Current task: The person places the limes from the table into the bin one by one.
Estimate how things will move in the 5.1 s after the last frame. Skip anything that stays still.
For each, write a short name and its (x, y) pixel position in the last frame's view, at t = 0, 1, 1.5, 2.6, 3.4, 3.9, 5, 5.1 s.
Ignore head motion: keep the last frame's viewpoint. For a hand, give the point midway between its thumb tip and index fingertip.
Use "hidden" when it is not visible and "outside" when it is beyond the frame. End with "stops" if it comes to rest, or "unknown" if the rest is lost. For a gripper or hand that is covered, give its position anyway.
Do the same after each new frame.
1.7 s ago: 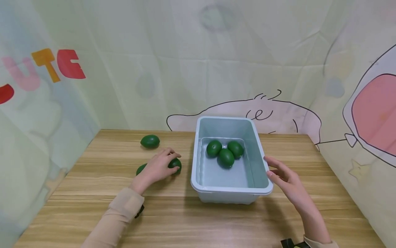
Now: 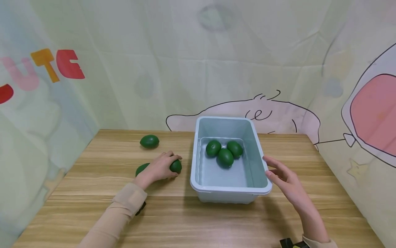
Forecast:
green lime: (173, 166) (172, 164) (171, 162) (170, 155) (173, 146) (175, 142) (183, 136) (184, 136)
left hand: (173, 165) (173, 163) (172, 161) (170, 154) (173, 145) (176, 141) (183, 136) (184, 135)

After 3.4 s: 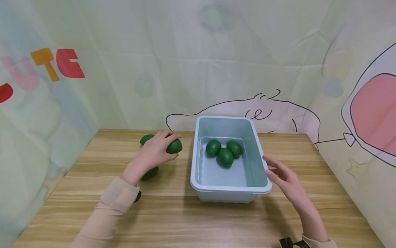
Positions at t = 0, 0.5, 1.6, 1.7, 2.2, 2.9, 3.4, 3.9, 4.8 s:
green lime: (173, 146) (175, 142) (183, 136) (184, 136) (191, 134) (199, 133) (206, 133) (212, 134) (224, 143)
left hand: (173, 145) (176, 141) (183, 135) (184, 135) (190, 134) (198, 133) (205, 133) (212, 135) (225, 144)

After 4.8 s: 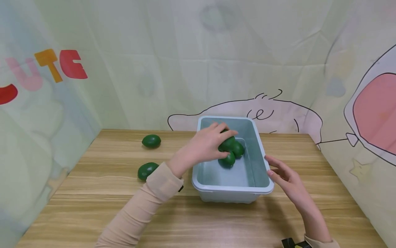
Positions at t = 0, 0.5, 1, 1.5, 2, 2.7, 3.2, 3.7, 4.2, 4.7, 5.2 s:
green lime: (226, 143) (233, 149) (238, 155) (242, 162) (243, 167) (244, 172) (232, 176) (220, 179) stops
left hand: (226, 144) (232, 150) (236, 155) (240, 163) (242, 168) (243, 172) (244, 169) (242, 171) (240, 169) (235, 167) (226, 163)

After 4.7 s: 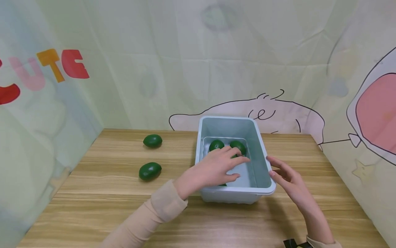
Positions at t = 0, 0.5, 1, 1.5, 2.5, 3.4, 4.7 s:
left hand: (236, 168) (228, 163) (222, 160) (214, 158) (197, 155) (178, 154) (157, 157)

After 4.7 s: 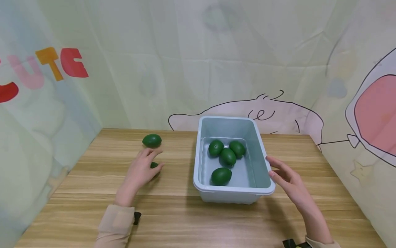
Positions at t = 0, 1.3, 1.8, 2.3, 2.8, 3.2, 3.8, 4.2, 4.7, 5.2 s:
green lime: (149, 170) (150, 170) (151, 170) (151, 170) (152, 170) (154, 170) (159, 168) (164, 165) (167, 163) (171, 161)
left hand: (156, 157) (153, 166) (153, 168) (152, 168) (153, 168) (155, 167) (160, 164) (164, 162) (167, 160) (171, 158)

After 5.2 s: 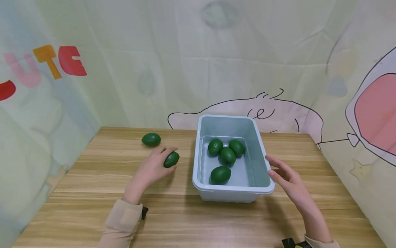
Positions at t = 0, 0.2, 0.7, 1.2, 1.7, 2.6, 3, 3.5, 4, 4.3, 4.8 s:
green lime: (170, 160) (172, 158) (174, 155) (181, 153) (188, 152) (203, 150) (208, 149) (214, 147) (220, 147) (225, 148) (232, 149)
left hand: (170, 157) (171, 156) (174, 152) (181, 150) (187, 149) (202, 147) (206, 146) (213, 145) (219, 146) (224, 146) (230, 148)

